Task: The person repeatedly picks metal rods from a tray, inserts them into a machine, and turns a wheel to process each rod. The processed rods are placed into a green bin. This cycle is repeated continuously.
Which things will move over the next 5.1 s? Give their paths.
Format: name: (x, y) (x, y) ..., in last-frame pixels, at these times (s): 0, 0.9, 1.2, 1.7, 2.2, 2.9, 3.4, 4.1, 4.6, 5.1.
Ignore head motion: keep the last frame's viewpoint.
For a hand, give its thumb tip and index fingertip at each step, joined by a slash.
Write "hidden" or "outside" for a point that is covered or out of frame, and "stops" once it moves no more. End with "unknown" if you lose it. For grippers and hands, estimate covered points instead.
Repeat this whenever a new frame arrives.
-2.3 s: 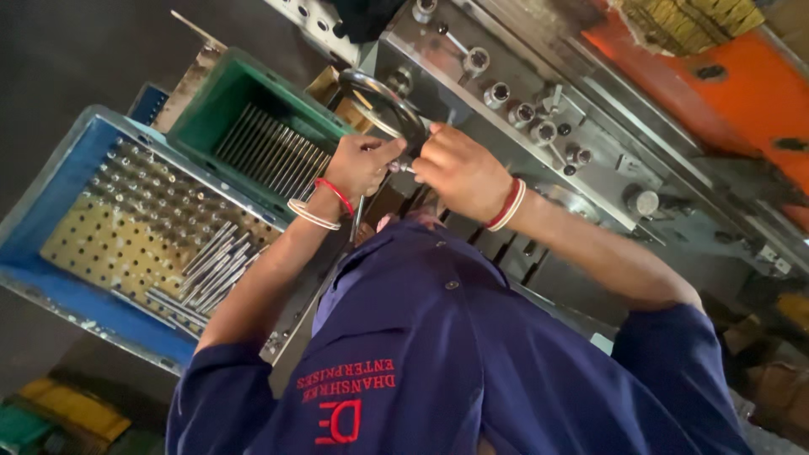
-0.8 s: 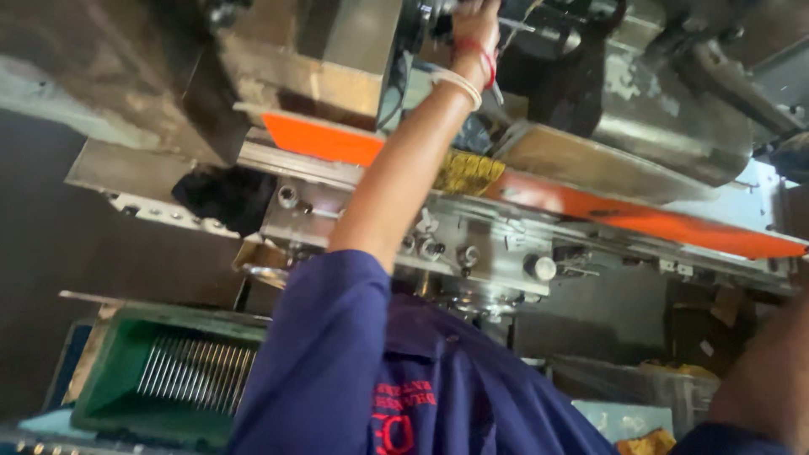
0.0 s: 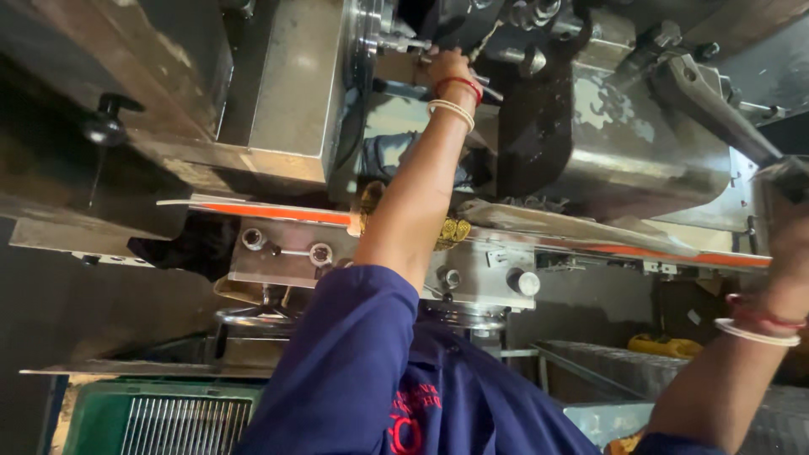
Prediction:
steel rod: (478, 85) (462, 54) (464, 52) (467, 48) (465, 46) (432, 87) hidden hidden hidden hidden
steel rod: (415, 44) (440, 65) (446, 64) (450, 63) (448, 62) (328, 229) (205, 401) (183, 414) (194, 424) (250, 399)
small metal drive clamp: (379, 42) (403, 59) (405, 62) (408, 65) (407, 64) (375, 103) (167, 367) (188, 402) (165, 425) hidden
small control lever with black knob: (293, 253) (293, 253) (293, 253) (293, 253) (293, 253) (296, 242) (334, 261) stops
left hand: (444, 40)/(448, 50) (435, 45)/(430, 44) (435, 45)/(428, 46) (435, 43)/(435, 42) (437, 42)/(434, 41) (394, 116)/(391, 102) (154, 347)/(173, 360) (179, 385)/(187, 408) (150, 403)/(177, 398) outside
right hand: (757, 196)/(764, 203) (771, 177)/(776, 185) (774, 174)/(779, 184) (784, 170)/(789, 183) (790, 184)/(803, 188) (338, 275)/(326, 253) (294, 312)/(296, 301) (225, 372)/(236, 385) (211, 423)/(202, 416) (264, 387)/(260, 395)

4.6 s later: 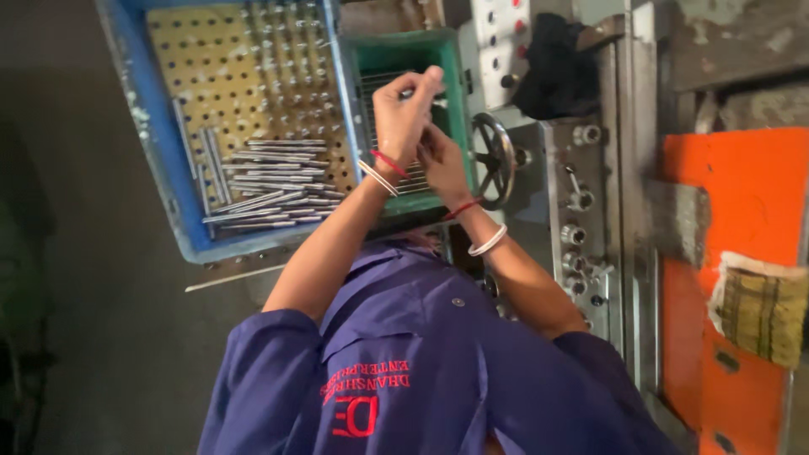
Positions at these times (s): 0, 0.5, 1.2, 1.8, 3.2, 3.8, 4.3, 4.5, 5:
steel rod: (413, 120) (381, 140) (382, 156) hidden hidden hidden hidden hidden hidden
steel rod: hidden hidden hidden hidden (362, 105) (510, 199) (507, 192) (504, 197) (500, 179)
small metal drive clamp: (411, 94) hidden hidden hidden hidden (495, 167) (503, 163) (511, 164) (507, 184)
left hand: (433, 68)/(437, 91) (288, 138)/(282, 144) (278, 140)/(278, 144) (327, 151)/(316, 143) (385, 98)/(388, 98) (502, 141)/(500, 156) (508, 150)/(516, 164) (517, 153)/(525, 165) (537, 184)/(514, 191)
right hand: (417, 135)/(414, 121) (399, 149)/(388, 148) (406, 157)/(400, 152) (409, 166)/(412, 157) (527, 124)/(524, 127) (524, 226)/(523, 230) (510, 226)/(523, 222) (499, 225)/(515, 222) (526, 239)/(532, 232)

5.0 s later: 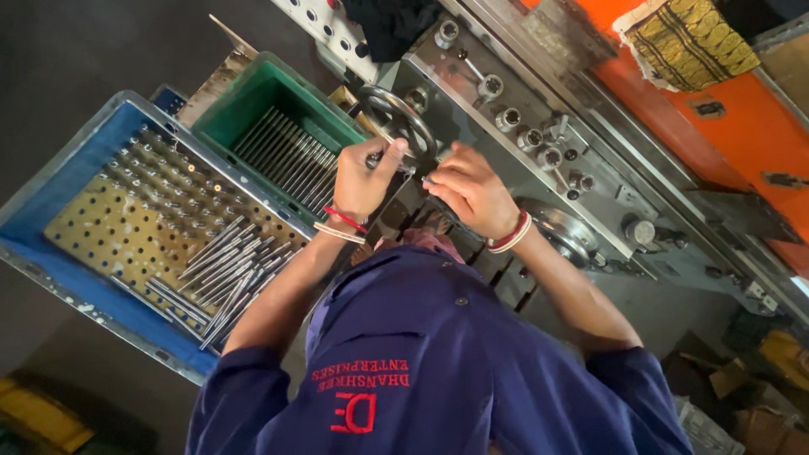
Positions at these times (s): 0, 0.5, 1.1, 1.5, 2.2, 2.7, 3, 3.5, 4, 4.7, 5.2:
steel rod: (374, 162) (364, 218) (439, 165) outside outside outside outside outside outside outside outside
small metal drive clamp: (383, 161) (396, 174) (443, 115) hidden hidden hidden hidden hidden outside outside hidden
thin metal key: (423, 182) (449, 139) hidden hidden hidden hidden hidden hidden hidden hidden hidden
left hand: (403, 141)/(395, 161) (407, 155)/(402, 183) (460, 85)/(460, 100) outside outside outside outside outside outside outside outside
right hand: (432, 191)/(432, 182) (430, 195)/(427, 183) (509, 161)/(533, 183) outside outside outside outside outside outside outside outside

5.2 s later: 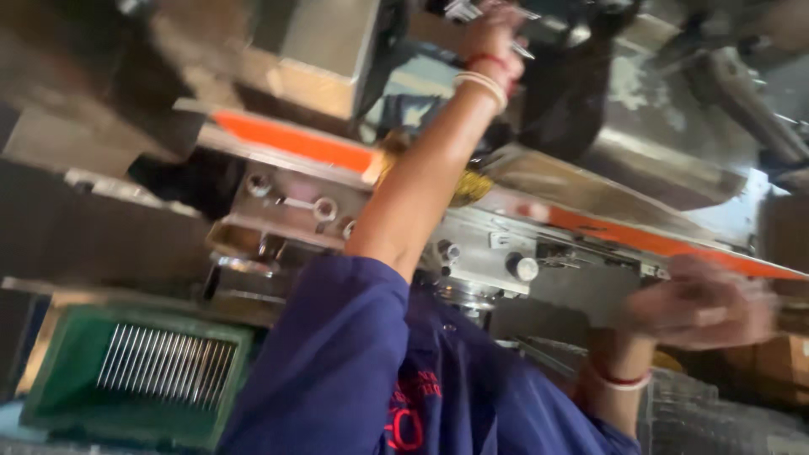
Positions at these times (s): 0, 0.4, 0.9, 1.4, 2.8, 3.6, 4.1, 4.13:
steel rod: (503, 37) (378, 146) (166, 330) (176, 347) (245, 343) hidden hidden hidden
steel rod: hidden hidden hidden hidden outside (247, 346) (287, 315) (289, 314)
small metal drive clamp: (461, 10) (344, 126) (153, 315) (186, 333) hidden (223, 355) (273, 296) (274, 292)
left hand: (509, 5)/(509, 3) (374, 84)/(354, 68) (158, 286)/(173, 296) (177, 317)/(176, 331) outside (197, 349)/(222, 354) (265, 290)/(277, 290) (267, 290)/(279, 290)
right hand: (710, 264)/(739, 259) (342, 242)/(330, 219) (291, 262)/(301, 253) (215, 300)/(229, 315) (257, 339)/(251, 344) (274, 350)/(277, 350) (299, 330)/(307, 323) (300, 329)/(308, 323)

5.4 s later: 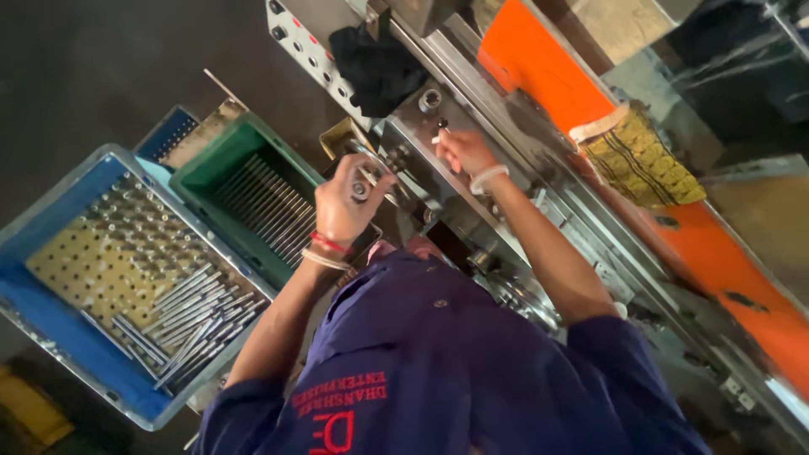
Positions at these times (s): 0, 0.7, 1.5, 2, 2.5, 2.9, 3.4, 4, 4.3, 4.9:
steel rod: hidden hidden hidden hidden (793, 50) (757, 36) (713, 26) (703, 31) (724, 33) (724, 28)
steel rod: (360, 190) (365, 235) (414, 228) (527, 169) (712, 99) (705, 96) (720, 93) (720, 45) (748, 28) (758, 28)
small metal drive clamp: (365, 181) (401, 196) (403, 206) (545, 119) hidden hidden hidden (712, 2) outside outside
small metal drive clamp: hidden hidden hidden hidden hidden outside (706, 5) (679, 5) stops
small control lever with black knob: (444, 135) (461, 124) stops
left hand: (393, 178)/(372, 164) (414, 178)/(405, 201) (429, 205)/(418, 215) (567, 99)/(563, 98) (780, 17)/(755, 34) outside/(734, 13) (728, 10)/(727, 16) (723, 3)/(713, 9) (730, 3)/(728, 5) outside/(738, 4)
right hand: (442, 134)/(441, 153) (432, 218)/(428, 206) (416, 251)/(428, 261) (776, 249)/(799, 276) outside outside outside outside outside outside

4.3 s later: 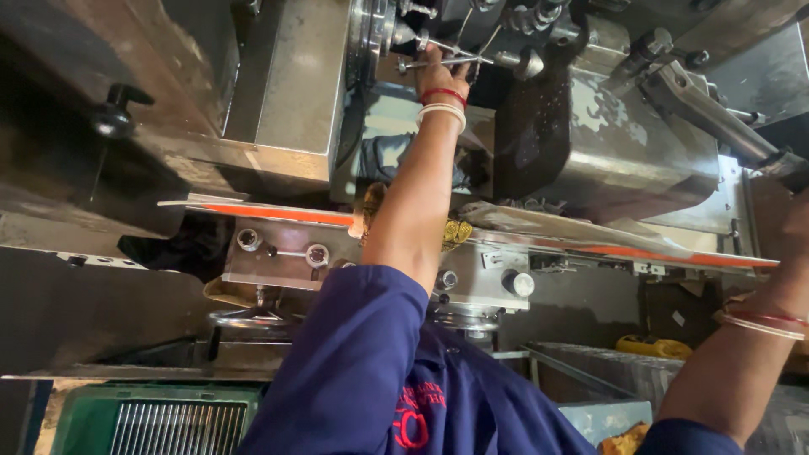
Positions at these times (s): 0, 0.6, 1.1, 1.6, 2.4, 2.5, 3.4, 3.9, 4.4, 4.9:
steel rod: (442, 62) (441, 56) hidden hidden (164, 401) (180, 393) (232, 391) (266, 377) hidden hidden
steel rod: hidden hidden hidden hidden hidden hidden hidden outside outside (250, 415)
small metal drive clamp: (422, 39) (423, 34) (396, 61) (337, 120) hidden hidden hidden hidden hidden hidden
small metal drive clamp: (403, 66) (403, 62) hidden hidden (177, 383) (192, 381) outside outside outside (226, 405)
small control lever with black knob: (291, 254) (291, 254) (291, 254) (294, 264) (318, 280) stops
left hand: (429, 44)/(431, 41) (424, 39)/(438, 35) (452, 42)/(454, 42) (99, 320)/(97, 314) (167, 371)/(172, 381) (184, 366)/(197, 372) outside outside outside (216, 402)/(228, 401)
right hand: (783, 168)/(773, 194) (808, 193)/outside (432, 310)/(435, 295) (298, 278)/(287, 245) (210, 350)/(223, 363) (215, 361)/(226, 370) (248, 375)/(248, 369) (277, 364)/(274, 367) outside/(234, 454) (257, 429)/(267, 420)

